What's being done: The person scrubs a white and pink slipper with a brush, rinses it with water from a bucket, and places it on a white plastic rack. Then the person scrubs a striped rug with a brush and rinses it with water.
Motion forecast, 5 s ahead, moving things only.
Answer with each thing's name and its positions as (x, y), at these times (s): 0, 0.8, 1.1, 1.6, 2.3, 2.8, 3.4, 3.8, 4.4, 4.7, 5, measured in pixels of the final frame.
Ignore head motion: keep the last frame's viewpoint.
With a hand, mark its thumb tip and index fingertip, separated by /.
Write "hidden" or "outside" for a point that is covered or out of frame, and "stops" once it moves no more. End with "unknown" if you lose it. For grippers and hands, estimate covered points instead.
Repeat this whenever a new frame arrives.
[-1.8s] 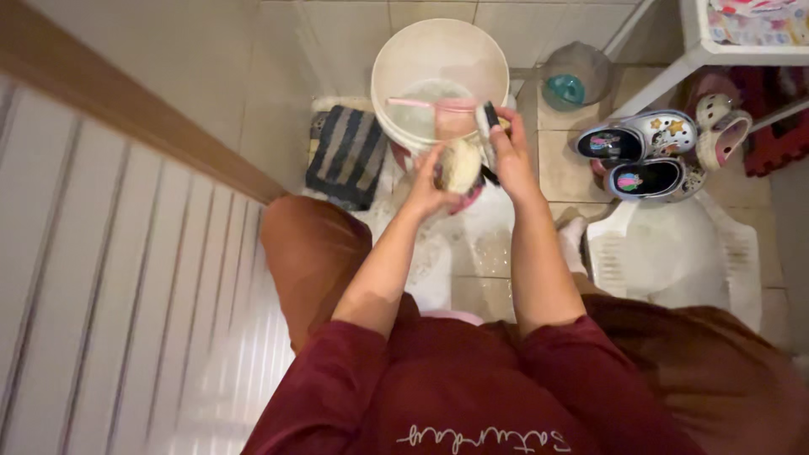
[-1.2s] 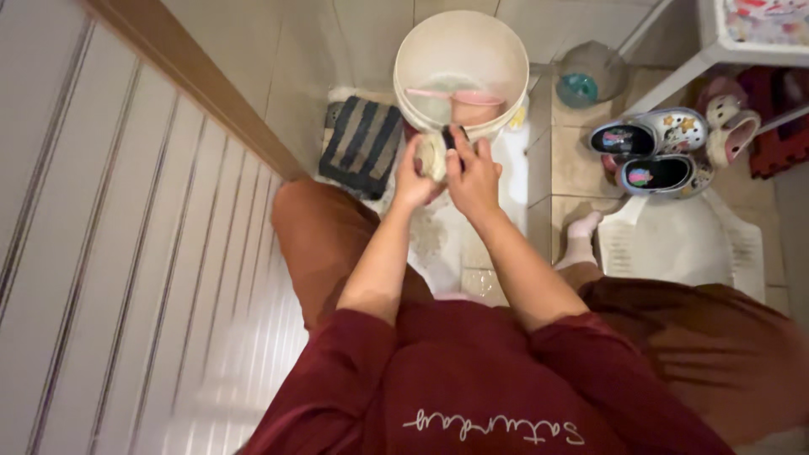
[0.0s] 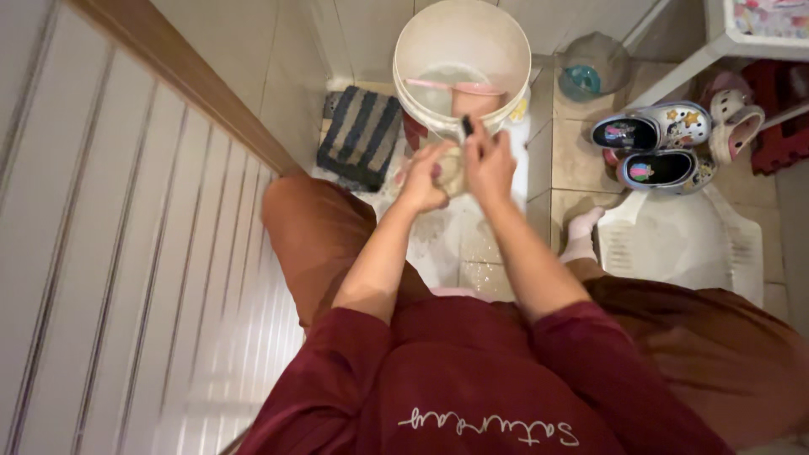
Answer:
white and pink clog slipper: (445, 171) (429, 152) (443, 176) (432, 171) (435, 144) (433, 156) (443, 160) (438, 171) (437, 176) (417, 165) (405, 154)
black scrub brush: (466, 128) (470, 127) (458, 124) (468, 126) (467, 131) (456, 134) (465, 122) (498, 130) (466, 135) (484, 146) (438, 161)
left hand: (446, 195)/(453, 145) (430, 181)/(417, 122) (447, 206)/(447, 147) (463, 186)/(460, 149) (447, 169)/(416, 117) (447, 184)/(428, 134) (443, 192)/(445, 138) (419, 164)/(430, 146) (424, 143)/(431, 142) (393, 134)/(425, 143) (375, 130)/(400, 132)
right hand: (473, 140)/(477, 119) (479, 128)/(476, 103) (460, 133)/(464, 110) (472, 136)/(471, 118) (471, 151)/(476, 122) (458, 152)/(464, 127) (470, 142)/(475, 121) (514, 118)/(496, 107) (472, 150)/(478, 121) (487, 147)/(491, 124) (442, 181)/(447, 152)

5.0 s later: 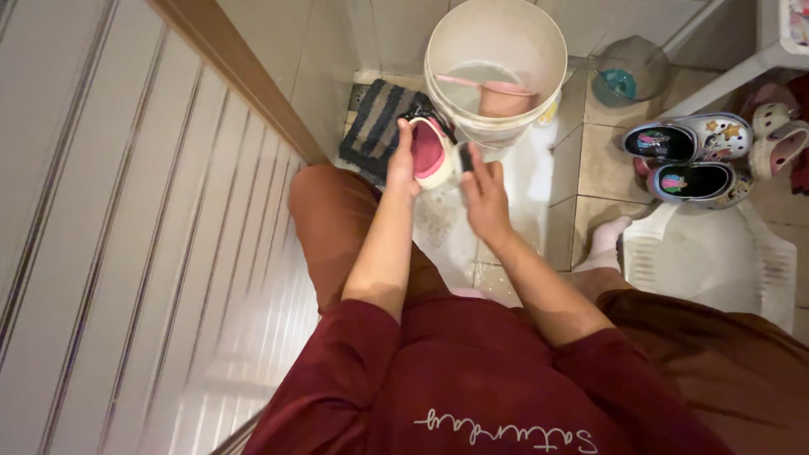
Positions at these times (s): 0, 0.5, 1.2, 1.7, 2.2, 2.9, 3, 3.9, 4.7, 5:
white and pink clog slipper: (430, 149) (451, 157) (462, 166) (446, 181) (450, 197) (395, 163) (393, 162) (390, 128) (392, 139) (387, 122)
black scrub brush: (464, 158) (479, 140) (523, 138) (481, 143) (586, 132) (597, 130) stops
pink water dipper: (504, 97) (504, 97) (504, 97) (504, 97) (504, 97) (504, 97) (504, 97) (483, 53) (450, 20) (450, 17)
left hand: (402, 124)/(426, 127) (433, 131)/(464, 135) (437, 141)/(464, 147) (438, 168)/(462, 167) (444, 185)/(449, 182) (392, 159)/(365, 161) (389, 157)/(362, 160) (385, 125)/(377, 128) (390, 144)/(357, 151) (395, 140)/(375, 126)
right hand: (467, 178)/(474, 150) (479, 160)/(487, 132) (526, 129)/(526, 115) (481, 161)/(487, 139) (579, 132)/(603, 123) (448, 72)/(449, 89) (449, 72)/(448, 89) (468, 93)/(475, 91) (409, 63)/(413, 57) (405, 66)/(409, 77)

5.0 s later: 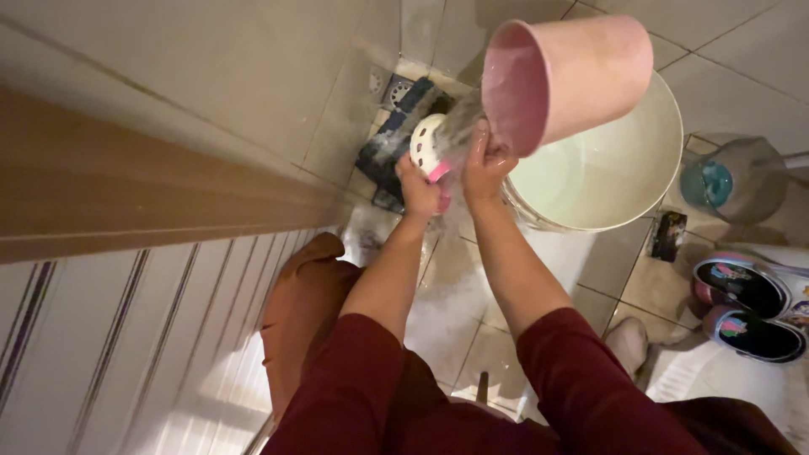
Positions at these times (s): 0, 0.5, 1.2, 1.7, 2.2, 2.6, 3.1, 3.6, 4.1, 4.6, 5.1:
white and pink clog slipper: (431, 154) (427, 157) (429, 162) (469, 211) (463, 247) (475, 234) (486, 210) (528, 210) (563, 232) (602, 227) (718, 309)
pink water dipper: (562, 83) (579, 132) (549, 143) (616, 168) (605, 244) (585, 227) (705, 237) (713, 239) outside outside outside
left hand: (434, 178)/(416, 155) (440, 182)/(407, 155) (419, 160)/(417, 149) (470, 200)/(454, 189) (481, 251)/(486, 241) (475, 263)/(457, 228) (493, 243)/(466, 197) (529, 239)/(509, 194) (560, 243)/(545, 203) (598, 240)/(587, 195) (723, 321)/(715, 276)
right hand: (479, 124)/(479, 130) (555, 168)/(567, 159) (537, 186)/(543, 190) (528, 194)/(530, 199) (523, 255)/(519, 259) (522, 251)/(531, 251) (607, 253)/(640, 241) (621, 259)/(635, 256) (753, 292)/(750, 280) outside outside

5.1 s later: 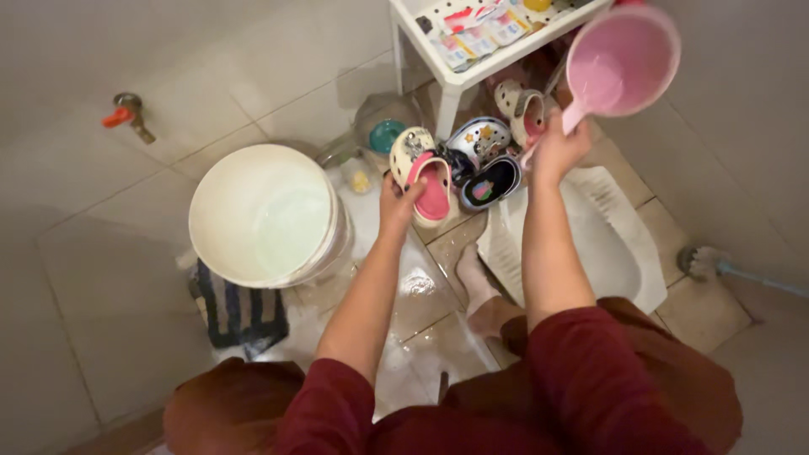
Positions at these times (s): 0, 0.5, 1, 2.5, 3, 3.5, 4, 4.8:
white and pink clog slipper: (422, 176) (450, 175) (427, 167) (357, 114) (414, 127) (445, 151) (396, 123) (443, 22)
pink water dipper: (622, 59) (585, 121) (562, 112) stops
strip of colorful sachets: (480, 37) (480, 37) (480, 37) outside (601, 24) (543, 113) (549, 119) (549, 119)
small black looped tool: hidden hidden hidden (444, 39) (444, 39) (444, 39) (443, 53) (508, 16)
left hand: (423, 180)/(404, 165) (449, 182)/(430, 169) (425, 175)/(409, 163) (358, 122)/(341, 111) (418, 148)/(391, 125) (443, 164)/(424, 144) (391, 139)/(374, 113) (446, 37)/(420, 23)
right hand: (556, 108)/(558, 113) (558, 138)/(573, 139) (516, 83)/(537, 61) outside (610, 23)/(622, 17) (554, 107)/(569, 99) (452, 69)/(450, 35) (530, 18)/(540, 15)

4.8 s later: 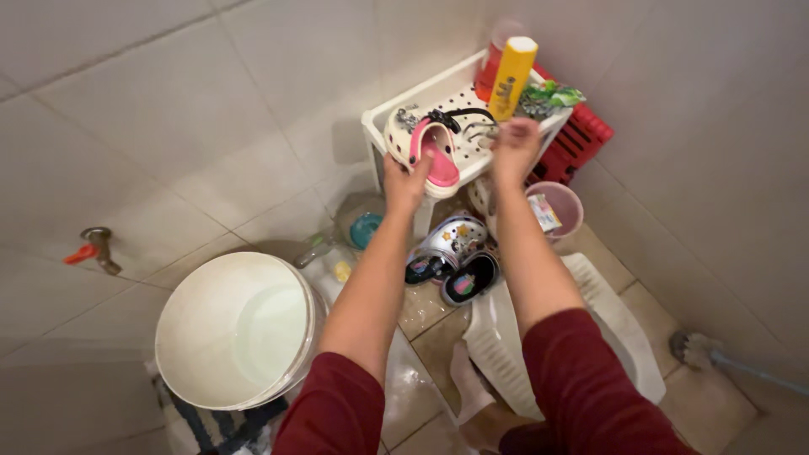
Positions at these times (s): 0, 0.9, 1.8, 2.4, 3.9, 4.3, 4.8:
white and pink clog slipper: (422, 149) (386, 177) (488, 220) (480, 209) stops
white plastic rack: (465, 116) (465, 116) (465, 116) (455, 112) (217, 428) (203, 431) (309, 399)
left hand: (428, 156)/(405, 144) (373, 191)/(374, 181) (437, 234)/(427, 227) (434, 174)/(420, 168) (259, 374)/(261, 352) (250, 441)/(245, 407) outside/(249, 452)
right hand: (506, 128)/(514, 125) (493, 162)/(502, 159) (480, 226)/(517, 195) (500, 134)/(496, 144) (372, 248)/(365, 247) (375, 301)/(381, 314) (482, 262)/(470, 253)

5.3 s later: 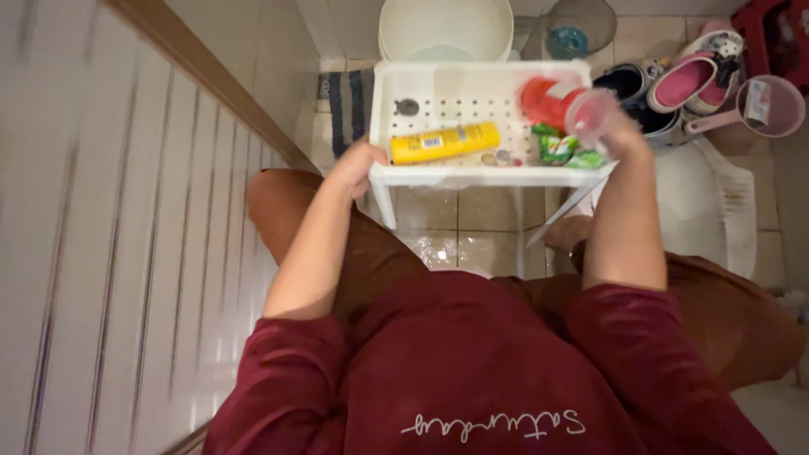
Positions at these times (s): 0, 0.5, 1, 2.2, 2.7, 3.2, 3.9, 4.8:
white plastic rack: (487, 124) (455, 153) (452, 145) stops
yellow bottle: (444, 143) (444, 143) (415, 123) (459, 84) (651, 49) outside outside outside
clear bottle of red liquid: (565, 105) (565, 105) (565, 105) (508, 89) (747, 82) outside outside hidden
left hand: (384, 160)/(395, 140) (384, 174)/(379, 169) (409, 170)/(398, 142) (450, 127)/(438, 113) (589, 91)/(581, 71) (785, 61)/(781, 36) (801, 87)/(803, 49) (706, 85)/(718, 65)
right hand: (585, 98)/(573, 99) (526, 134)/(522, 139) (471, 154)/(464, 124) (489, 104)/(513, 66) (734, 66)/(808, 64) outside outside outside

